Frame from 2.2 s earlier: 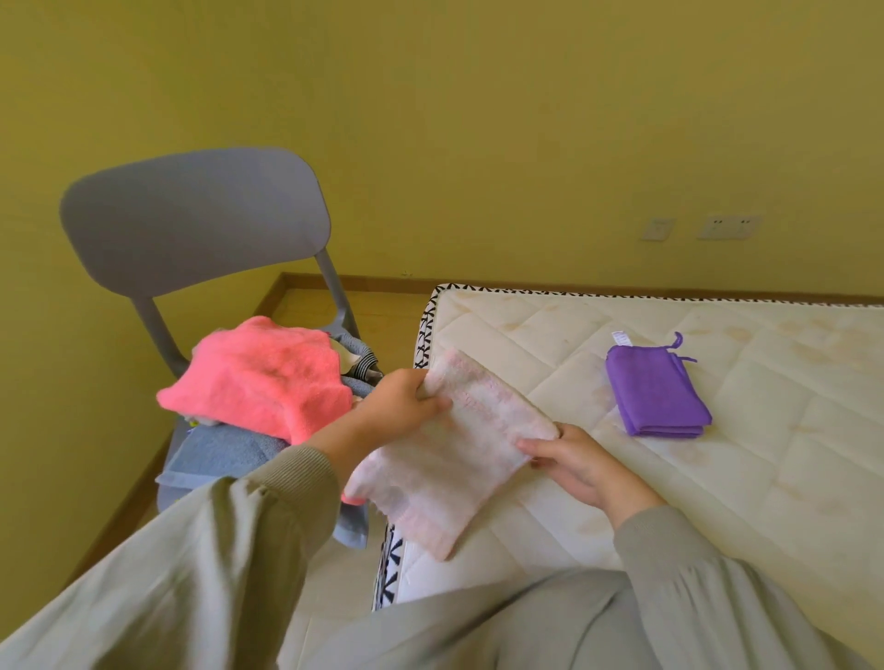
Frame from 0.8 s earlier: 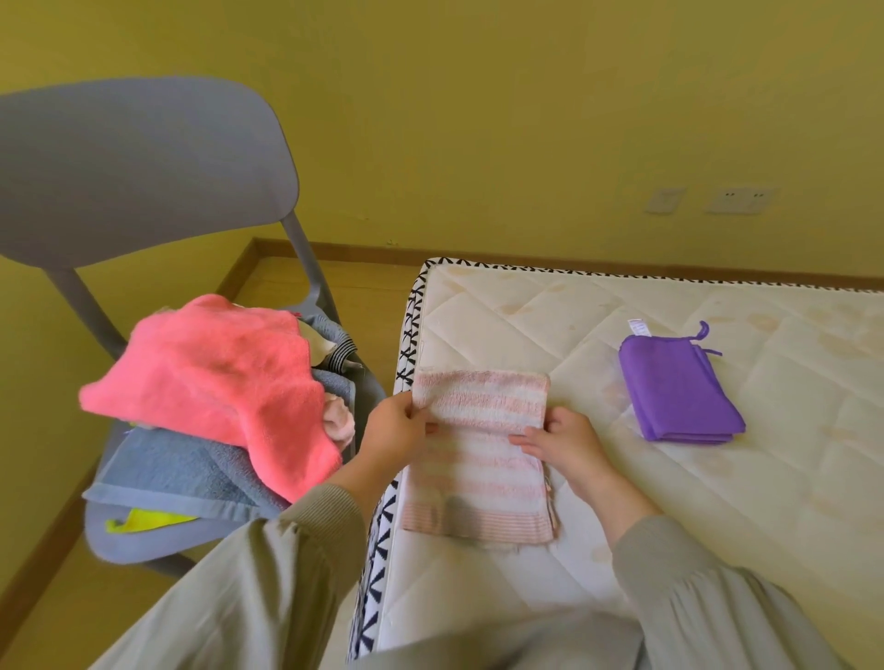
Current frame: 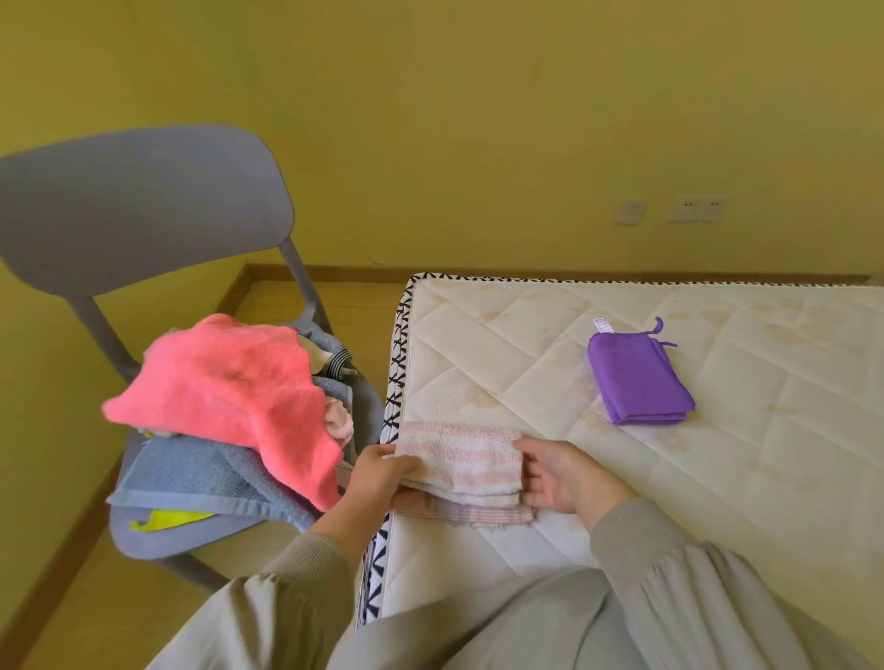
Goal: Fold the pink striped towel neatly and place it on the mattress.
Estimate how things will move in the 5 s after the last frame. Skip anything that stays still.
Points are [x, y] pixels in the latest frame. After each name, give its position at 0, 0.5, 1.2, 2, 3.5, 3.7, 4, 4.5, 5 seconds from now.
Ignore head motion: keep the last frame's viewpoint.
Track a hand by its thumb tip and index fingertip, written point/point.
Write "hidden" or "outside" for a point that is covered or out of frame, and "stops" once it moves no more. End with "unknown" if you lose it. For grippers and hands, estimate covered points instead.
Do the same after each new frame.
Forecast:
pink and white striped towel: [463, 470] [463, 477] [445, 474] [445, 472] [435, 480] [435, 480] [433, 479] [434, 476] [454, 481]
left hand: [416, 461]/[413, 459] [404, 490]/[400, 488] [377, 451]/[387, 452] [409, 432]/[414, 442] [391, 445]/[405, 433] [393, 447]/[406, 448] [381, 455]/[401, 446] [401, 460]/[397, 423] [439, 482]/[431, 436]
right hand: [507, 449]/[499, 458] [514, 493]/[519, 490] [446, 491]/[462, 431] [446, 488]/[462, 434] [441, 489]/[436, 433] [442, 490]/[437, 434] [441, 491]/[437, 434] [444, 479]/[448, 431] [462, 472]/[467, 429]

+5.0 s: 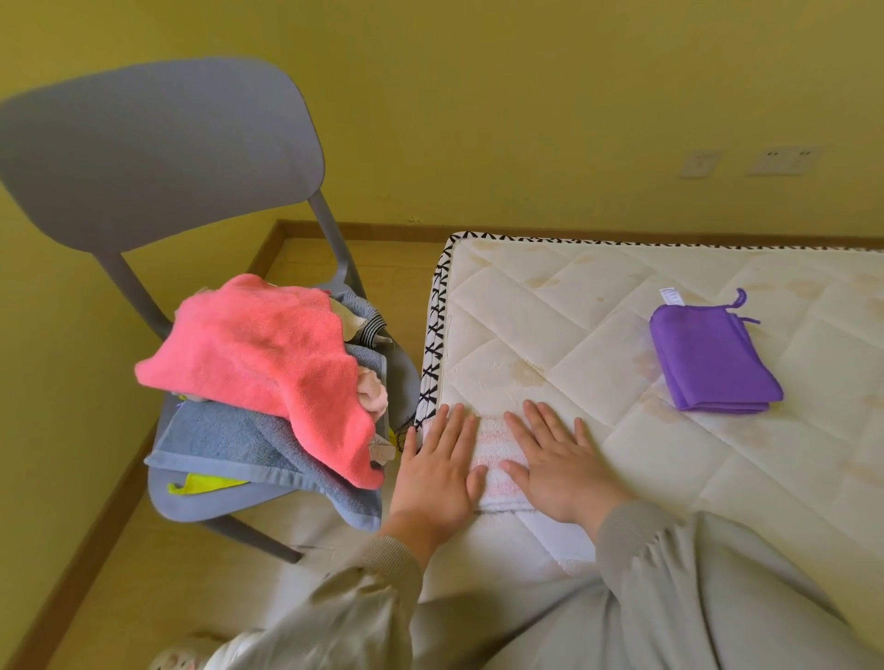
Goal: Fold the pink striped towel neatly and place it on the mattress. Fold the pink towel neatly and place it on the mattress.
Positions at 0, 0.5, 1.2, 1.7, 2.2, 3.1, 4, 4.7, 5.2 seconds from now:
pink and white striped towel: [495, 463] [497, 459] [615, 466] [741, 473] [764, 467] [788, 503] stops
bright pink towel: [265, 362] [265, 362] [265, 362] [265, 362] [265, 362] [265, 362] [276, 342] [280, 277] [367, 266]
left hand: [478, 463]/[470, 413] [454, 441]/[419, 393] [558, 453]/[550, 458] [677, 458]/[660, 453] [711, 470]/[706, 474] [536, 444]/[540, 435] [283, 379]/[294, 355] [114, 206]/[168, 199] outside
right hand: [504, 454]/[510, 407] [536, 435]/[544, 430] [646, 449]/[642, 444] [800, 446]/[798, 468] [782, 469]/[791, 447] [604, 422]/[608, 389] [331, 367]/[328, 369] [259, 173]/[241, 178] unknown

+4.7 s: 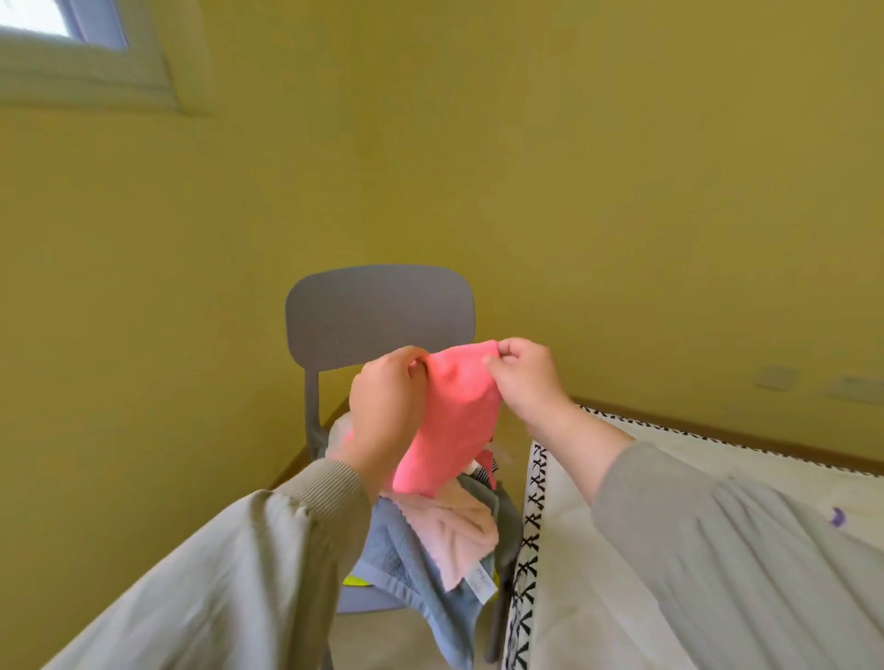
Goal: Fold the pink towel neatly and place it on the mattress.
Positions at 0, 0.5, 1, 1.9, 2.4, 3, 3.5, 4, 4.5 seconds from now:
bright pink towel: [449, 414] [563, 431] [680, 510] [615, 478] [567, 528] [554, 557] [586, 552] [587, 543] [557, 554]
left hand: [408, 363]/[431, 363] [506, 321]/[552, 307] [643, 326]/[672, 316] [526, 384]/[548, 385] [664, 347]/[646, 404] [635, 344]/[575, 402] [509, 453]/[499, 463] [441, 403]/[459, 423] [484, 363]/[496, 397]
right hand: [489, 358]/[478, 359] [691, 325]/[641, 288] [736, 263]/[798, 298] [834, 319]/[778, 320] [707, 496]/[664, 425] [647, 437]/[643, 414] [747, 322]/[766, 364] [837, 414]/[851, 418] [793, 507]/[809, 518]

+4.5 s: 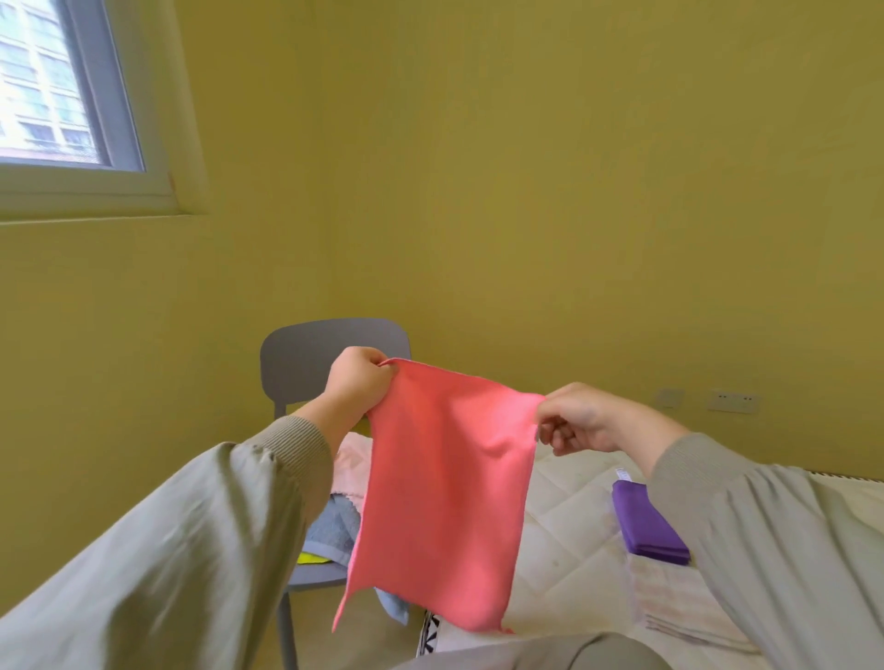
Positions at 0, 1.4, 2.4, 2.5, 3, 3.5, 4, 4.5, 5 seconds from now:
bright pink towel: [445, 490] [478, 476] [510, 483] [502, 486] [458, 473] [452, 444] [500, 493] [511, 493] [519, 512]
left hand: [385, 364]/[390, 381] [476, 362]/[468, 371] [464, 394]/[459, 388] [469, 401]/[453, 389] [398, 349]/[409, 362] [348, 332]/[342, 351] [403, 359]/[399, 370] [444, 405]/[442, 418] [456, 467]/[466, 467]
right hand: [541, 426]/[538, 425] [475, 330]/[489, 339] [460, 367]/[482, 379] [462, 369]/[480, 380] [502, 403]/[495, 412] [552, 362]/[551, 375] [584, 368]/[600, 377] [570, 411]/[574, 426] [578, 474]/[573, 480]

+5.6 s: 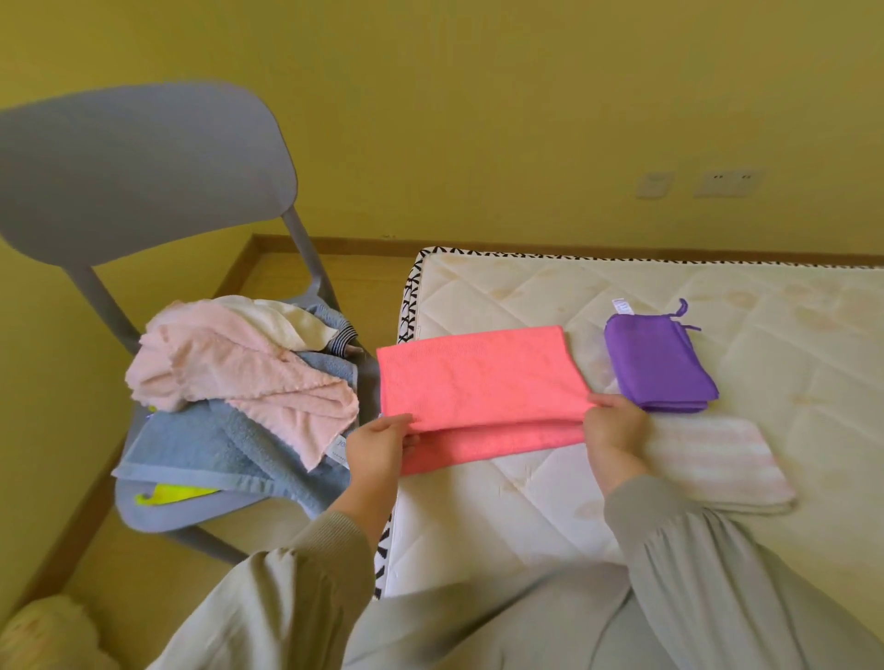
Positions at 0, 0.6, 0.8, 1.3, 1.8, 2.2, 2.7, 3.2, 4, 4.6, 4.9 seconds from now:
bright pink towel: [483, 394] [484, 398] [483, 399] [482, 396] [482, 396] [482, 396] [482, 396] [482, 396] [488, 395] [478, 385] [468, 366]
left hand: [402, 431]/[413, 420] [403, 460]/[419, 447] [399, 463]/[415, 454] [449, 411]/[447, 370] [457, 412]/[440, 372] [458, 413]/[437, 373] [457, 386]/[449, 364] [446, 373]/[416, 339] [473, 422]/[464, 382] [453, 388]/[448, 360] [420, 311]/[391, 232]
right hand: [595, 420]/[586, 400] [596, 423]/[584, 407] [592, 434]/[585, 426] [500, 417]/[504, 384] [468, 372]/[466, 340] [532, 355]/[546, 326] [505, 400]/[508, 367] [505, 399]/[509, 365] [562, 393]/[584, 382] [526, 337]/[499, 299] [498, 275]/[444, 251]

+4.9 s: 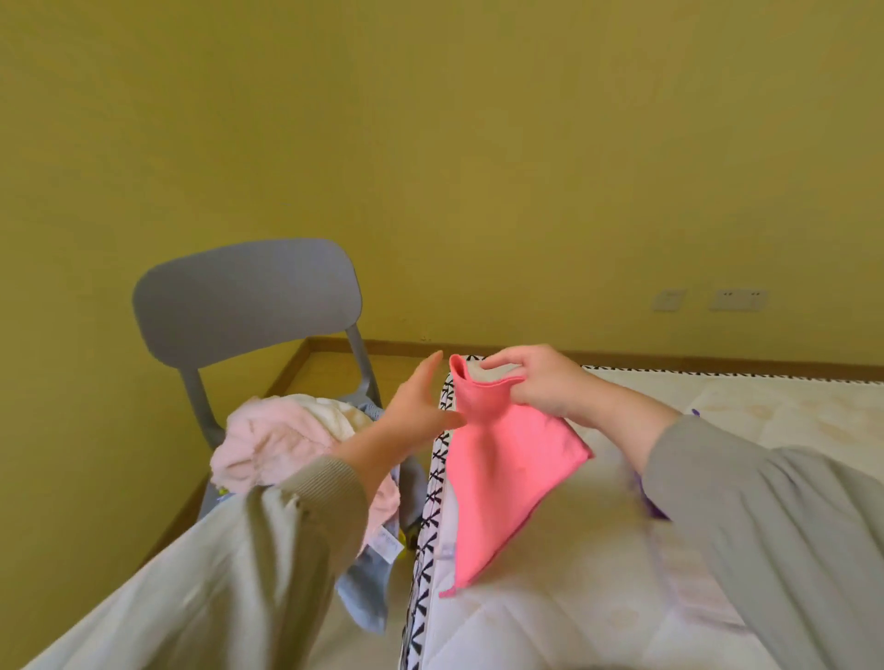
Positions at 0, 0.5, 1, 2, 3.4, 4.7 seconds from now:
bright pink towel: [500, 463] [491, 461] [383, 441] [448, 545] [500, 528] [486, 525]
left hand: [461, 416]/[439, 353] [422, 321]/[433, 335] [281, 232]/[287, 284] [343, 347]/[322, 375] [440, 550]/[448, 538] [429, 488]/[443, 467]
right hand: [523, 390]/[480, 370] [507, 359]/[460, 337] [507, 320]/[527, 321] [533, 329]/[550, 339] [564, 556]/[568, 548] [483, 539]/[510, 494]

